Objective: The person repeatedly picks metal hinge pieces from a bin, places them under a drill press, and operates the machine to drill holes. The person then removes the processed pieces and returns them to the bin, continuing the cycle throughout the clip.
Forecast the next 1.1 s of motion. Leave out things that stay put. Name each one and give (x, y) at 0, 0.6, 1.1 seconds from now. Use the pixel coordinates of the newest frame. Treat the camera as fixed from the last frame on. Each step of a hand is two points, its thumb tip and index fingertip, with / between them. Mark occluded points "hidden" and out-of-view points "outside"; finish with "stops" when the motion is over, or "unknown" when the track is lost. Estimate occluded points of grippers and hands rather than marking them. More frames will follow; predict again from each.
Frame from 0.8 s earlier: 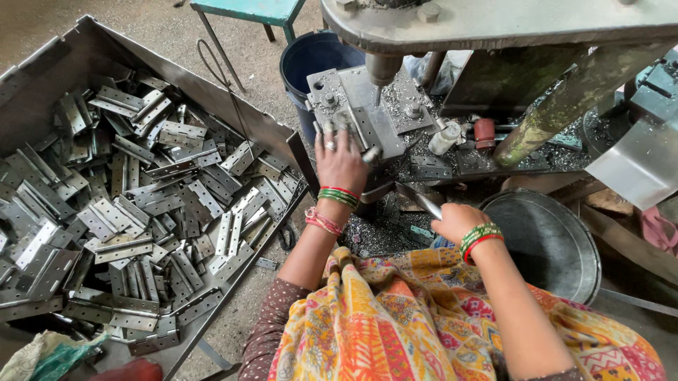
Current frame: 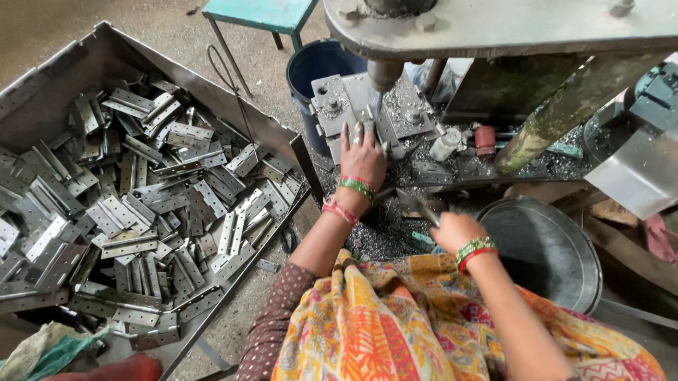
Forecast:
metal hinge piece: (363, 123) (362, 107) (360, 100)
left hand: (383, 146)/(375, 148) (372, 129)/(367, 127) (375, 132)/(370, 137)

